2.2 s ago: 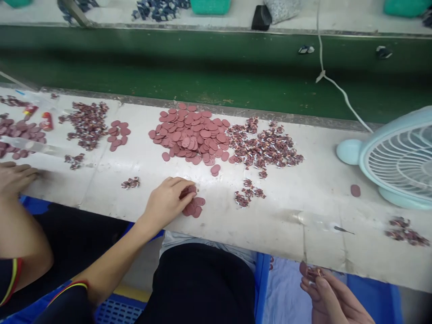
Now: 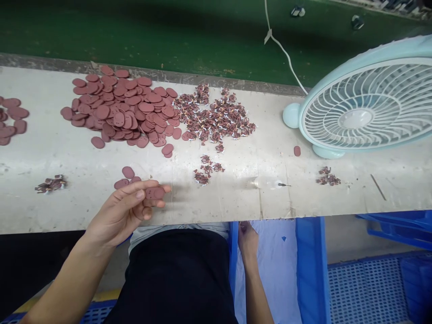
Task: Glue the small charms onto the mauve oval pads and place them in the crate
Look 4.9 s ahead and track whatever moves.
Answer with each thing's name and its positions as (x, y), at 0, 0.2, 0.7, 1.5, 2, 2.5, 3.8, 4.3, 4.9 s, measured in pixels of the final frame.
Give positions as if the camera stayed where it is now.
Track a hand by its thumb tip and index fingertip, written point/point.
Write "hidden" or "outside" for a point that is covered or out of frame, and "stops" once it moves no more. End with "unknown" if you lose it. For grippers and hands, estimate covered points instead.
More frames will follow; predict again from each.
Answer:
clear glue bottle with needle tip: (267, 183) (267, 183) (267, 183) (243, 238) (244, 238) (250, 239) (259, 189) stops
mauve oval pad: (155, 193) (155, 193) (190, 222) (196, 222) (196, 223) (194, 223) (179, 212) (188, 222) (193, 218)
small metal charm: hidden hidden hidden hidden hidden hidden (219, 189) (198, 218) (199, 216)
left hand: (149, 192)/(157, 183) (147, 192)/(156, 183) (185, 219)/(196, 211) (192, 227)/(203, 212) (191, 227)/(203, 212) (187, 226)/(201, 213) (174, 211)/(185, 202) (186, 229)/(187, 212) (189, 224)/(189, 227)
right hand: (237, 221)/(239, 224) (243, 220)/(243, 226) (278, 183)/(259, 172) (229, 225)/(233, 216) (228, 228)/(230, 215) (238, 236)/(230, 219) (217, 190)/(223, 190) (198, 225)/(195, 218) (200, 223)/(198, 218)

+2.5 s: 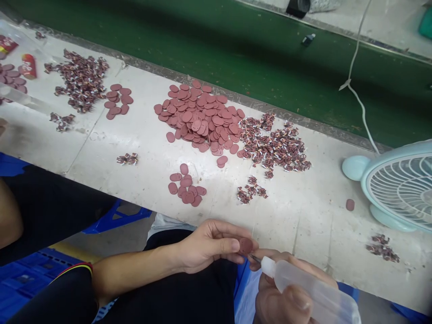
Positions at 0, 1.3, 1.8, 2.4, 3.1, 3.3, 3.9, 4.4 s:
clear glue bottle with needle tip: (312, 291) (305, 233) stops
mauve oval pad: (245, 245) (229, 226) (240, 241) (242, 238) (243, 241) (242, 240) (316, 302) (267, 264)
small metal charm: hidden (259, 215) (247, 240) (248, 238) (250, 241) (249, 240) (322, 307) (269, 269)
left hand: (242, 246)/(250, 236) (228, 225)/(234, 218) (237, 248)/(239, 230) (239, 243)/(236, 246) (241, 245)/(239, 252) (243, 244)/(240, 250) (205, 194)/(211, 186) (215, 201)/(219, 191)
right hand: (303, 284)/(283, 257) (258, 216)/(261, 217) (246, 248)/(244, 239) (246, 246)/(246, 240) (245, 248)/(246, 242) (246, 244)/(245, 239) (326, 308)/(327, 308) (266, 260)/(268, 260)

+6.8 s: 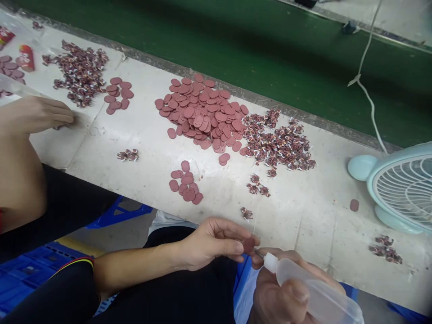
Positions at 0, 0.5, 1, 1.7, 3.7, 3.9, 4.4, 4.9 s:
clear glue bottle with needle tip: hidden (318, 295) (317, 296) (312, 237) stops
mauve oval pad: (248, 245) (250, 246) (248, 244) (227, 221) (294, 283) (279, 280) (261, 266) (257, 262)
small metal charm: (246, 213) (246, 213) (246, 213) (246, 213) (301, 291) (281, 283) (261, 270) (257, 267)
mauve oval pad: hidden hidden hidden hidden hidden (200, 197) (211, 197) (211, 194)
left hand: (247, 250)/(250, 236) (248, 252)/(250, 238) (247, 249)/(249, 236) (226, 225)/(229, 215) (202, 210)/(211, 200) (197, 203)/(201, 197) (204, 202)/(212, 199) (207, 199)/(214, 193)

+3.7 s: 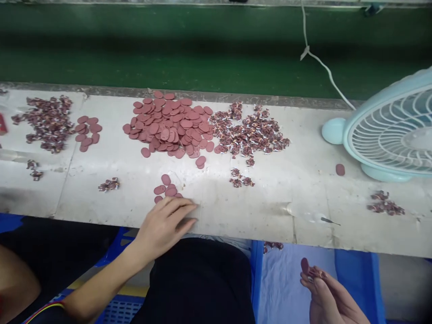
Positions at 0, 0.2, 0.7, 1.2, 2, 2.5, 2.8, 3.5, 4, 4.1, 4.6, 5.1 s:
clear glue bottle with needle tip: (305, 214) (305, 214) (305, 214) (305, 214) (305, 214) (319, 231) (295, 241) (295, 269) (291, 267) (288, 266) (293, 270) (315, 230)
mauve oval pad: (305, 265) (295, 267) (275, 257) (272, 254) hidden hidden hidden hidden hidden hidden hidden hidden
small metal charm: (315, 272) (299, 269) (278, 262) (275, 260) hidden hidden hidden hidden hidden hidden hidden hidden
mauve oval pad: hidden (187, 206) (198, 203) (198, 200) (214, 232) (222, 236) (223, 232) (229, 239) (228, 238) (227, 238) (229, 238) (225, 236)
left hand: (192, 218)/(197, 206) (185, 213)/(189, 205) (192, 210)/(199, 204) (194, 206)/(200, 199) (209, 231)/(219, 220) (216, 235)/(223, 224) (219, 221)/(228, 221) (226, 244)/(239, 230) (226, 244)/(238, 229) (225, 244)/(237, 228) (226, 243)/(238, 229) (222, 240)/(233, 225)
right hand: (314, 276)/(317, 273) (299, 267)/(299, 267) (275, 257)/(276, 256) (269, 252)/(271, 251) (341, 263)/(295, 239) (339, 231)/(304, 217) (294, 243)/(278, 224) (266, 251)/(272, 236) (261, 250)/(268, 234) (260, 252)/(268, 235) (265, 250)/(269, 239) (320, 227)/(284, 223)

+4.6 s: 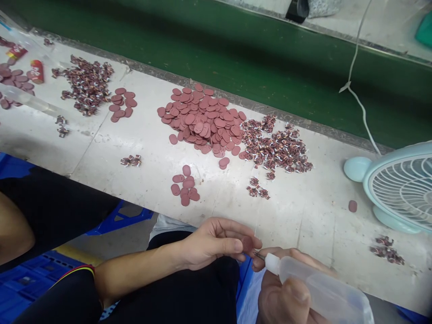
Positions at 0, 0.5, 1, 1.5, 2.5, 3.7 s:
clear glue bottle with needle tip: (320, 290) (334, 256) (315, 232) stops
mauve oval pad: (247, 243) (244, 240) (222, 217) (214, 215) (249, 250) (252, 249)
small bunch of metal charms: (257, 190) (257, 190) (257, 190) (246, 205) (248, 208) (248, 208)
left hand: (246, 247)/(255, 236) (243, 243)/(252, 231) (219, 218)/(227, 207) (215, 215)/(221, 206) (245, 260)/(246, 245) (254, 259)/(247, 261)
right hand: (291, 264)/(295, 254) (340, 255)/(303, 243) (271, 210)/(268, 198) (252, 208)/(251, 195) (258, 260)/(256, 248) (263, 256)/(262, 247)

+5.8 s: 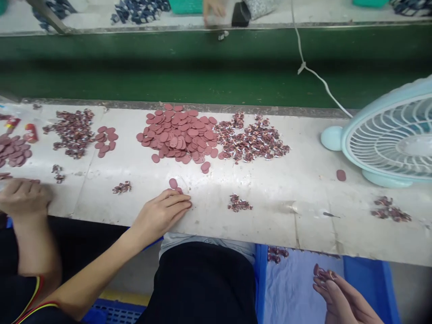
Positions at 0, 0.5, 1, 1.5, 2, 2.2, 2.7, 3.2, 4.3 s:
mauve oval pad: (317, 270) (289, 269) (285, 264) (283, 259) (284, 257) hidden hidden hidden hidden
small metal charm: (325, 274) (293, 272) (289, 269) (288, 263) (288, 261) hidden hidden hidden hidden
mauve oval pad: hidden hidden hidden hidden (191, 212) (191, 210) (213, 232) (205, 220) (206, 218)
right hand: (322, 279)/(330, 274) (291, 267)/(292, 267) (282, 261)/(285, 261) (282, 253)/(287, 253) (282, 251)/(287, 252) (290, 252)/(293, 254) (336, 272)/(319, 277) (282, 263)/(287, 264) (274, 261)/(277, 262)

